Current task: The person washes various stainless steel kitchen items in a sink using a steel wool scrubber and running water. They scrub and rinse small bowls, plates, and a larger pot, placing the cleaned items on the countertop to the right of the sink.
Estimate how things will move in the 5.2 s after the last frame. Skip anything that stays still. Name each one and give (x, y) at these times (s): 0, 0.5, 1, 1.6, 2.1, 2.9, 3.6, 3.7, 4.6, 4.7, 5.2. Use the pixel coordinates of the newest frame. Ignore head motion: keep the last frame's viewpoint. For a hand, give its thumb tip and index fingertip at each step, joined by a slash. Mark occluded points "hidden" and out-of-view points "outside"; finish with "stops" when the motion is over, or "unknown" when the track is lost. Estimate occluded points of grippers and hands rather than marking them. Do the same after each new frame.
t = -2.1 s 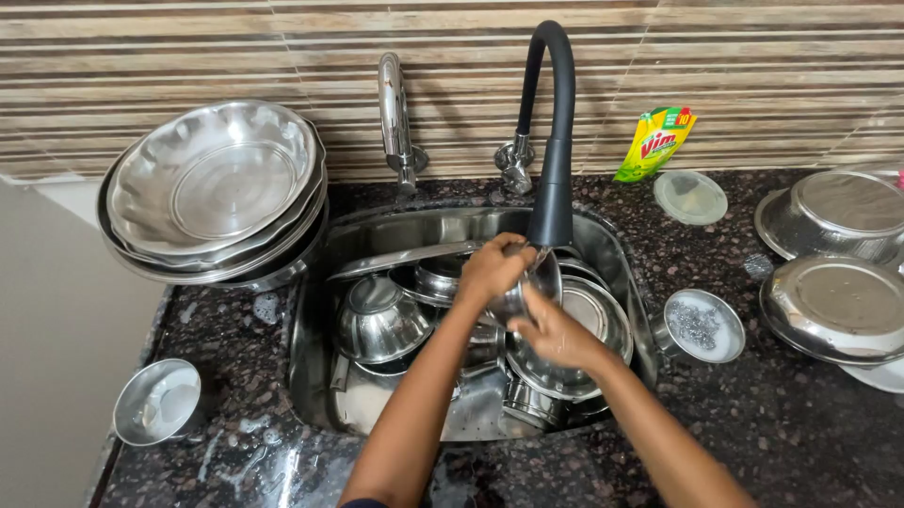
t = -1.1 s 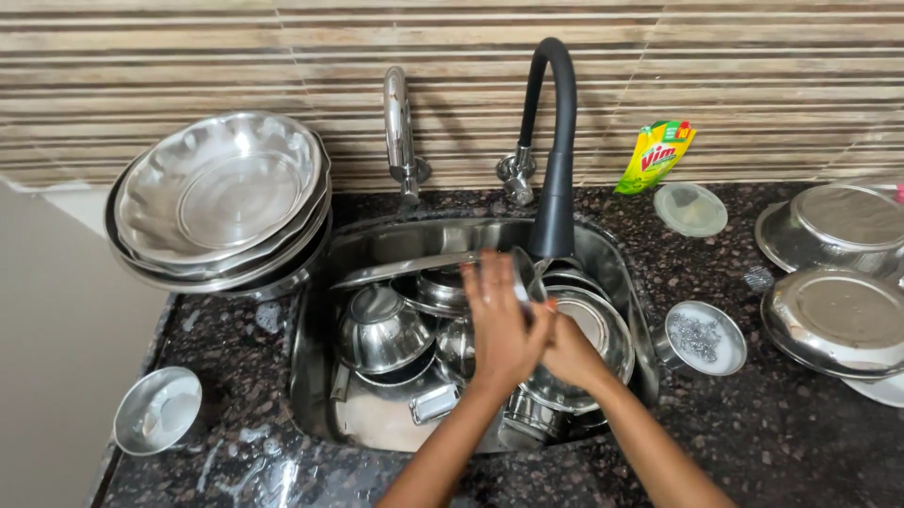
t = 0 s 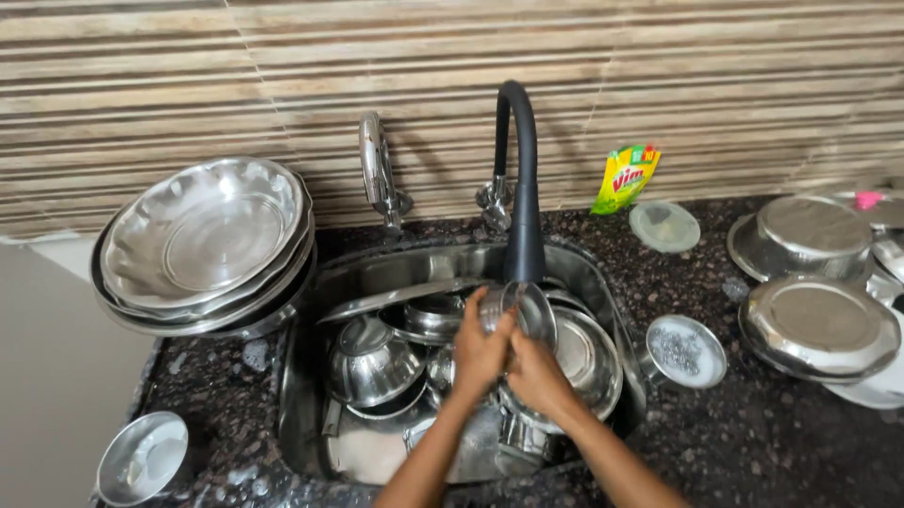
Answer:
round straight-sided steel container: (518, 316) (504, 339) (523, 304) (524, 298) (480, 307) (492, 324) (491, 311) (497, 312) (522, 329) (521, 330) (508, 299)
left hand: (515, 312)/(482, 283) (479, 346)/(463, 304) (433, 336)/(437, 322) (541, 320)/(505, 283) (467, 319)/(438, 313) (474, 318)/(456, 310) (505, 323)/(457, 289) (512, 334)/(469, 299) (513, 280)/(522, 282) (495, 282)/(499, 279) (500, 301)/(471, 286)
right hand: (515, 363)/(501, 327) (529, 387)/(510, 387) (533, 349)/(525, 334) (537, 306)/(531, 290) (497, 356)/(478, 351) (513, 349)/(507, 345) (505, 305)/(481, 310) (538, 285)/(498, 295) (574, 301)/(550, 300) (567, 305)/(543, 303) (500, 314)/(497, 293)

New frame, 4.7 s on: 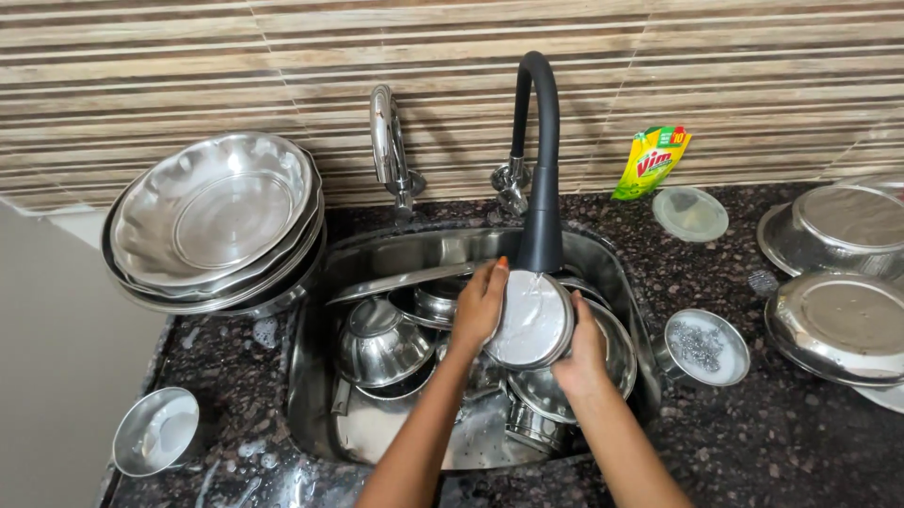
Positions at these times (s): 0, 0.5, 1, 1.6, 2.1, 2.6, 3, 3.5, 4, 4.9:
round straight-sided steel container: (530, 319) (517, 286) (506, 316) (517, 317) (509, 305) (500, 299) (482, 311) (510, 326) (496, 303) (537, 281)
left hand: (504, 269)/(509, 266) (509, 289)/(479, 272) (483, 302)/(462, 281) (487, 300)/(485, 283) (482, 297)/(473, 273) (496, 297)/(475, 269) (458, 279)/(463, 266) (485, 313)/(475, 295) (510, 306)/(483, 277) (491, 259)/(501, 282)
right hand: (578, 294)/(553, 291) (509, 302)/(506, 281) (510, 380)/(494, 373) (509, 295)/(515, 299) (492, 335)/(491, 332) (505, 300)/(511, 299) (517, 364)/(502, 362) (510, 340)/(488, 343) (518, 352)/(503, 314) (548, 318)/(557, 275)

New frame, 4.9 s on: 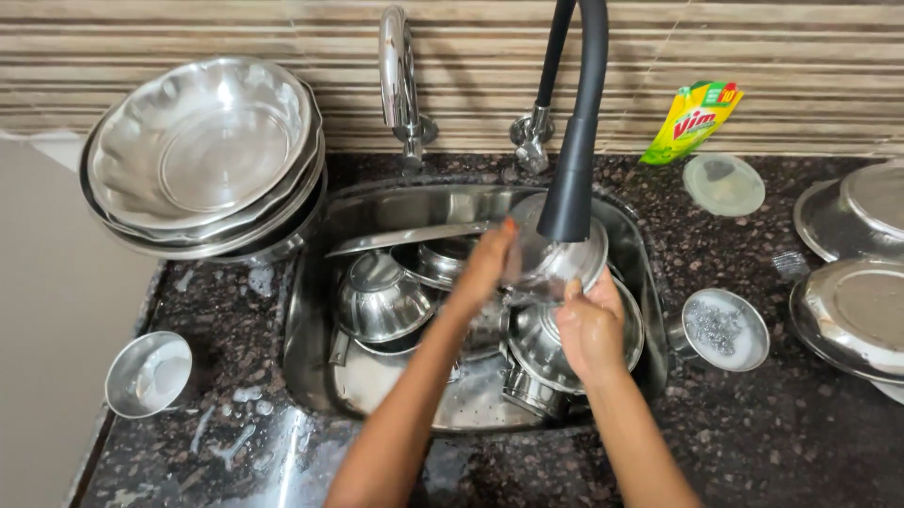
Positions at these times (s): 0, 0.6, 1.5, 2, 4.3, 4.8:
round straight-sided steel container: (555, 250) (518, 255) (544, 276) (533, 283) outside outside
chrome tap handle: (531, 154) (531, 154) (542, 143) (841, 127) stops
left hand: (507, 223)/(514, 248) (518, 262)/(466, 242) (503, 270)/(499, 261) (515, 280)/(487, 253) unknown
right hand: (567, 291)/(579, 245) (531, 311)/(516, 292) (536, 179)/(519, 162) (541, 184)/(541, 155) outside outside

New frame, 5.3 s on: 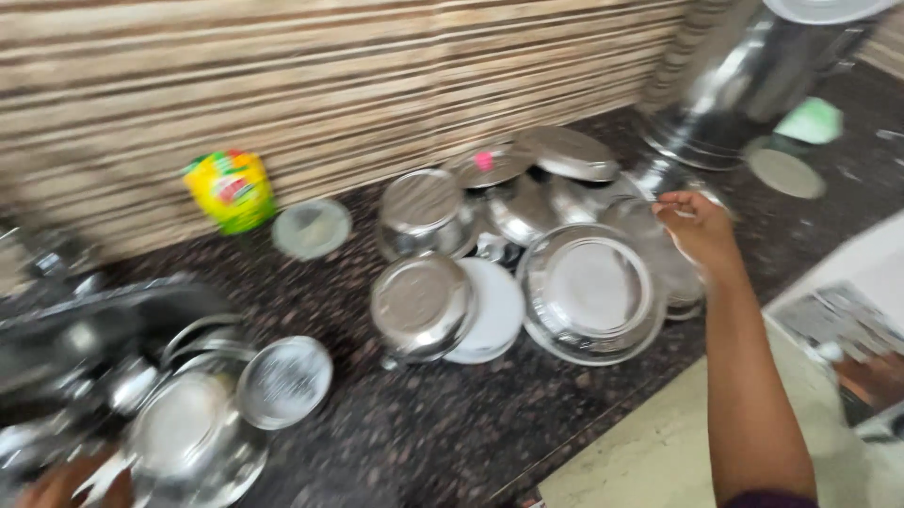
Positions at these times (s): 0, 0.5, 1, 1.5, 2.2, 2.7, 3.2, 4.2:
small steel bowl: outside outside outside outside (10, 465) (40, 449) (56, 428) (85, 419)
chrome tap handle: outside outside outside outside (20, 315) outside outside (75, 299)
left hand: (99, 469)/(86, 446) (87, 460)/(96, 449) outside outside (87, 431)/(108, 418) (96, 424)/(119, 413) (101, 418)/(115, 405) (114, 419)/(123, 404)
right hand: (656, 208)/(661, 202) (343, 403)/(340, 398) (303, 411)/(298, 400) (264, 406)/(262, 395) (136, 272)/(150, 268) (84, 290)/(82, 282) (93, 293)/(90, 278) (116, 279)/(123, 270)

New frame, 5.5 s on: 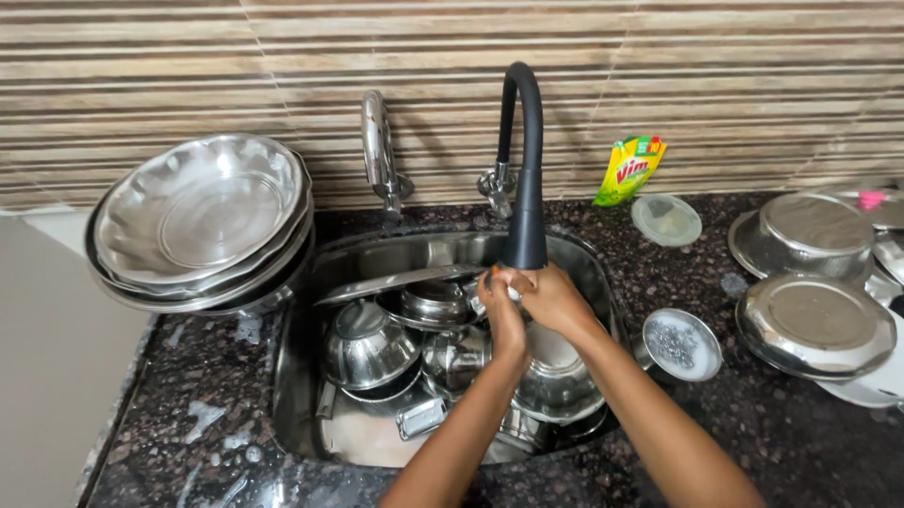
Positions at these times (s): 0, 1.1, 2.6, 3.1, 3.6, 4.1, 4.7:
small steel bowl: (514, 289) (497, 296) (510, 304) (499, 299) (531, 307) (509, 296) (492, 299)
left hand: (492, 275)/(492, 271) (463, 292)/(488, 283) (459, 326)/(475, 317) (529, 313)/(509, 277) (546, 259)/(544, 257) (475, 270)/(496, 282) (466, 292)/(468, 281)
right hand: (508, 279)/(513, 285) (524, 345)/(497, 335) (527, 342)/(505, 329) (523, 322)/(516, 296) (544, 330)/(542, 304) (523, 335)/(494, 303) (504, 340)/(490, 326)

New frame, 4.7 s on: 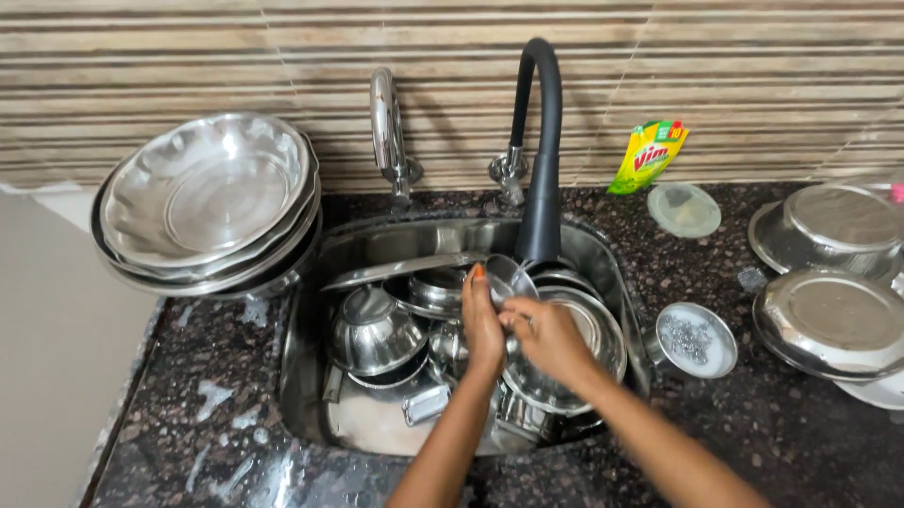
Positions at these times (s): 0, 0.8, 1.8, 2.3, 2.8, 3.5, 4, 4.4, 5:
small steel bowl: (501, 286) (513, 286) (540, 278) (536, 302) (507, 335) (665, 343) outside outside outside
chrome tap handle: (510, 188) (510, 188) (510, 188) (488, 187) (505, 177) (505, 177) (505, 177) (505, 177) hidden
left hand: (475, 279)/(478, 269) (468, 274)/(501, 277) (473, 249)/(493, 254) (490, 189)/(508, 206) (500, 362)/(503, 348) (412, 362)/(416, 347) (459, 347)/(458, 338) (438, 341)/(441, 328) (445, 344)/(442, 325)
right hand: (513, 328)/(499, 313) (546, 324)/(506, 307) (557, 320)/(526, 308) (567, 358)/(523, 334) (530, 372)/(518, 343) (682, 362)/(686, 344) outside outside (703, 339)/(708, 311)

